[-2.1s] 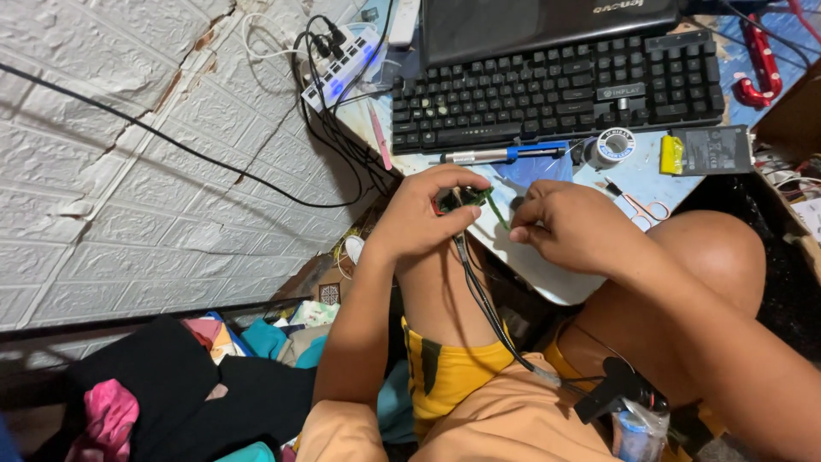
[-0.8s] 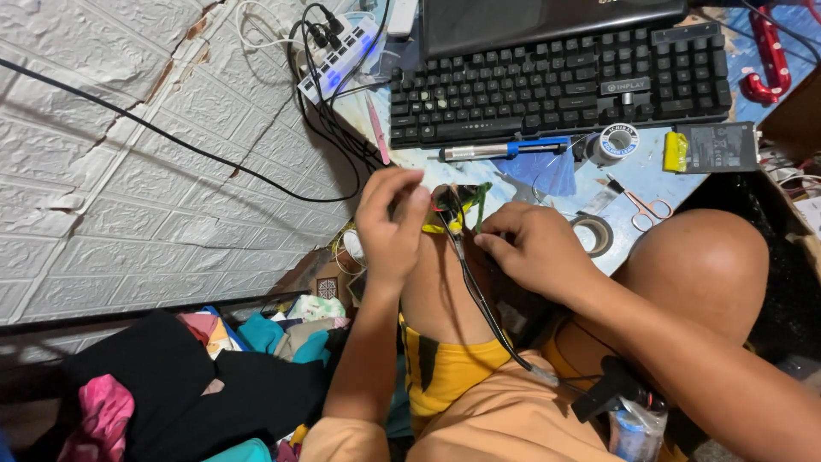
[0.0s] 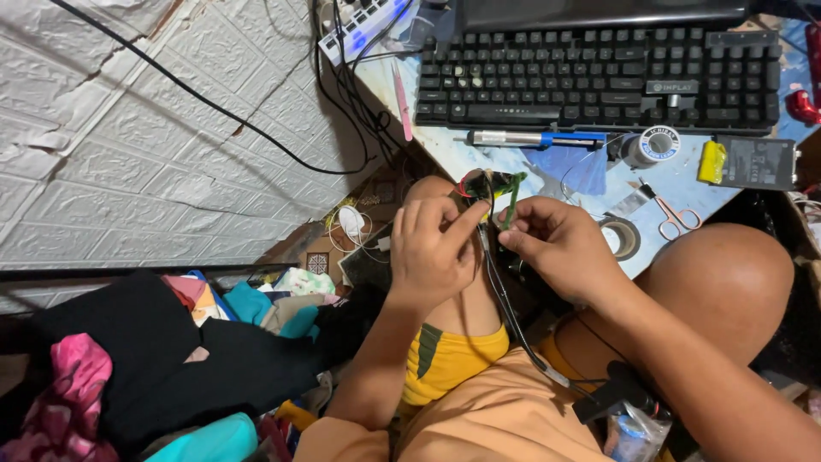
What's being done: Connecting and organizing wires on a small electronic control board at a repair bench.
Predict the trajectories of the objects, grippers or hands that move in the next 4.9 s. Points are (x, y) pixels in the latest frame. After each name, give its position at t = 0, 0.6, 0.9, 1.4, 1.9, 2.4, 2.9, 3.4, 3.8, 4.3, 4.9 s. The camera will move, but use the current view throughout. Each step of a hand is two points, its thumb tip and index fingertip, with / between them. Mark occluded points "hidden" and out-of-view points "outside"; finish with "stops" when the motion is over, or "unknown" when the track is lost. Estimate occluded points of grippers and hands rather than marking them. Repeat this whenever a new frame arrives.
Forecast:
left hand: (470, 233)/(483, 206) (468, 222)/(481, 209) (470, 225)/(469, 214) (452, 228)/(443, 216) (477, 238)/(473, 229) (472, 232)/(467, 235) (473, 232)/(465, 240) (487, 246)/(474, 240) (480, 241)/(475, 252) (481, 246)/(482, 251) (476, 214)/(461, 191)
right hand: (506, 236)/(506, 225) (506, 237)/(507, 233) (502, 234)/(504, 232) (504, 233)/(504, 233) (502, 232)/(504, 232) (503, 226)/(500, 225) (497, 228)/(496, 228) (496, 227)/(495, 225) (503, 228)/(503, 217) (512, 219)/(503, 206) (533, 197)/(524, 198)

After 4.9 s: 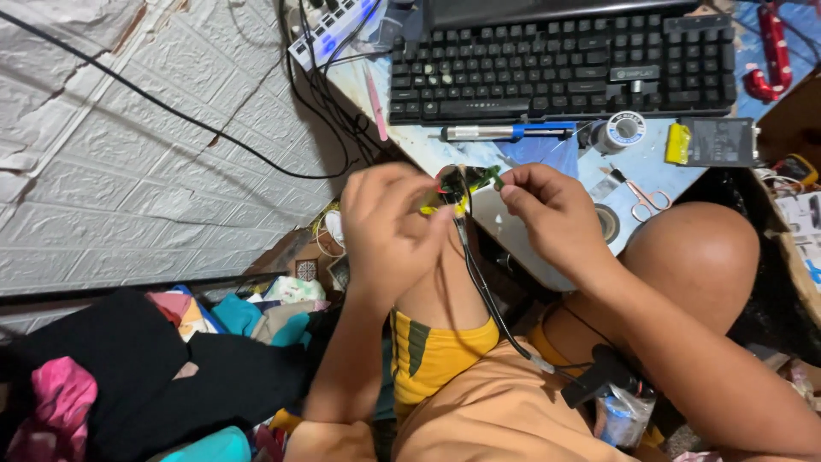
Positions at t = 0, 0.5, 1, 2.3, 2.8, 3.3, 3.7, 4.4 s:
small circuit board with wires and green and yellow tape: (462, 185) (482, 175) (488, 173) (479, 190) stops
left hand: (451, 206)/(434, 184) (497, 178)/(492, 165) (502, 176)/(493, 162) (496, 192)/(495, 183) (496, 185)/(493, 169) (487, 186)/(484, 169) (492, 180)/(492, 167) (495, 181)/(495, 170)
right hand: (508, 187)/(500, 188) (521, 154)/(519, 169) (513, 134)/(511, 146) (506, 193)/(507, 205) (502, 158)/(500, 160) (508, 173)/(503, 165) (517, 191)/(515, 196) (501, 162)/(513, 177)

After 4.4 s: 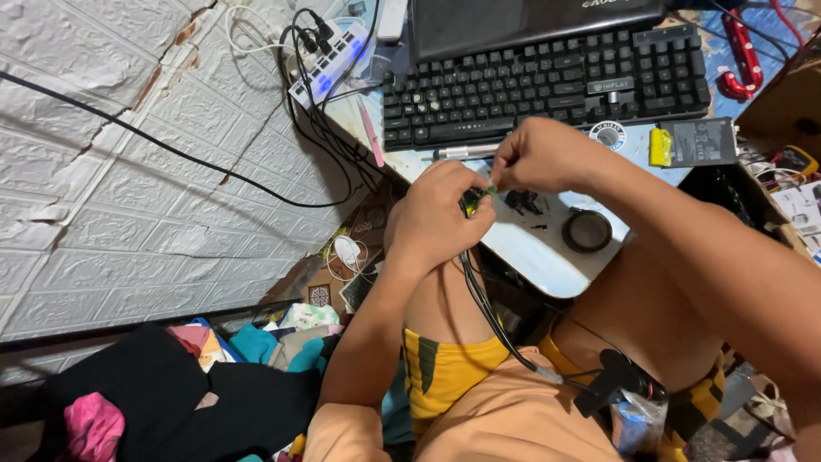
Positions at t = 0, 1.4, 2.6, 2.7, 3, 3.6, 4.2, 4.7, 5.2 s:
small circuit board with wires and green and yellow tape: (472, 200) (468, 192) (458, 216) (457, 216) (458, 216) (463, 200) stops
left hand: (487, 197)/(486, 186) (489, 186)/(489, 182) (490, 185)/(487, 191) (490, 188)/(488, 192) (495, 190)/(490, 188) (456, 226)/(458, 213) (464, 214)/(460, 209) (462, 217)/(458, 216) (458, 221)/(461, 209)
right hand: (491, 178)/(505, 191) (503, 208)/(503, 203) (495, 206)/(490, 209) (501, 203)/(496, 207) (497, 207)/(494, 213) (485, 210)/(485, 210) (480, 216)/(479, 210) (480, 218)/(480, 217) (475, 217)/(475, 216)

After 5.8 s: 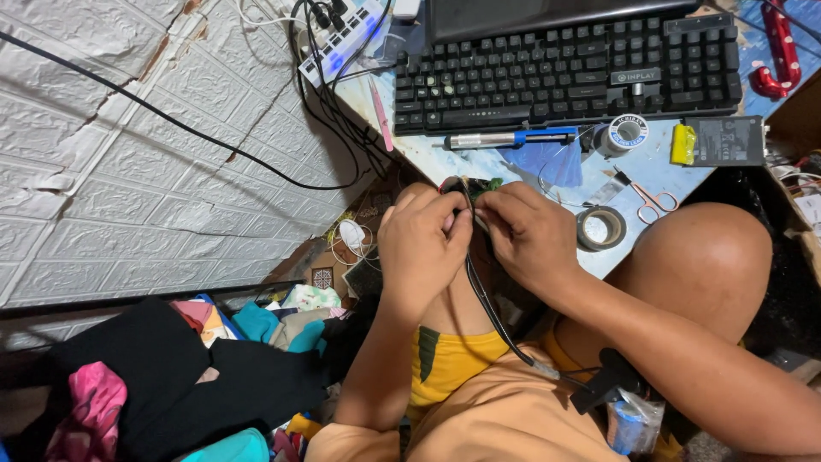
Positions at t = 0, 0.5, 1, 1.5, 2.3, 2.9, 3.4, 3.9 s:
right hand: (483, 208)/(480, 208) (496, 196)/(492, 188) (488, 194)/(485, 207) (485, 196)/(480, 206) (484, 212)/(481, 213) (484, 209)/(482, 207) (474, 212)/(475, 204) (477, 207)/(477, 205)

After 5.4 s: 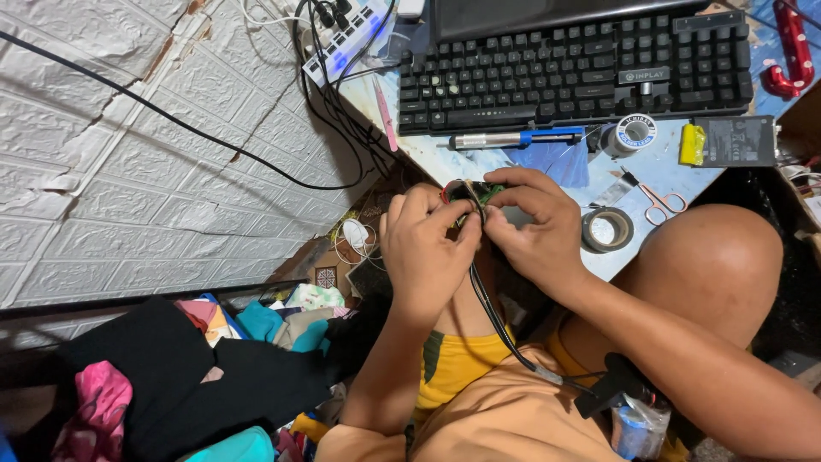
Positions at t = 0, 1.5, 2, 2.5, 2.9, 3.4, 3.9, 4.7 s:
left hand: (473, 217)/(467, 213) (475, 217)/(473, 212) (469, 222)/(442, 169) (477, 218)/(482, 171) (474, 217)/(480, 172) (471, 217)/(464, 177) (463, 211)/(482, 194) (475, 211)/(471, 201)
right hand: (492, 207)/(490, 209) (488, 214)/(491, 213) (487, 214)/(488, 222) (490, 212)/(487, 224) (485, 215)/(484, 228) (486, 213)/(489, 224) (485, 207)/(493, 222) (480, 214)/(488, 229)

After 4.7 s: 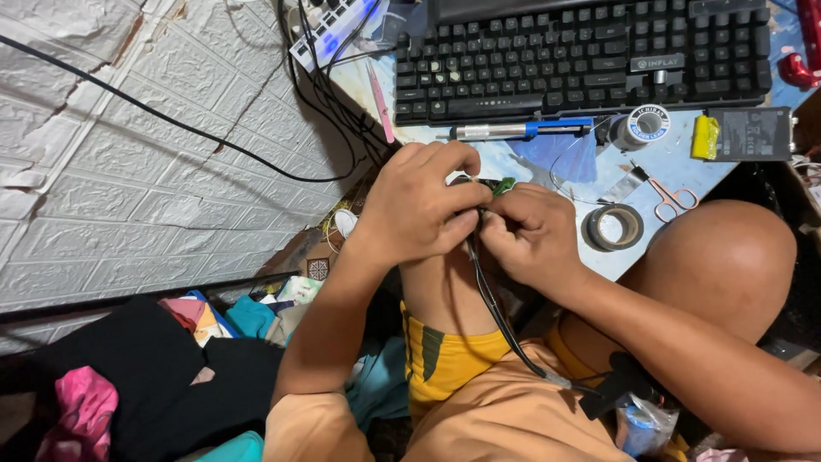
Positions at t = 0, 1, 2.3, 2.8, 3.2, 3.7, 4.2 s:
left hand: (480, 210)/(475, 200) (482, 208)/(487, 199) (483, 201)/(499, 172) (479, 200)/(496, 176) (485, 197)/(498, 175) (489, 197)/(498, 176) (479, 200)/(477, 158)
right hand: (485, 213)/(493, 228) (487, 209)/(494, 224) (505, 208)/(502, 224) (492, 204)/(491, 218) (497, 200)/(506, 217) (498, 194)/(509, 216) (510, 194)/(507, 222)

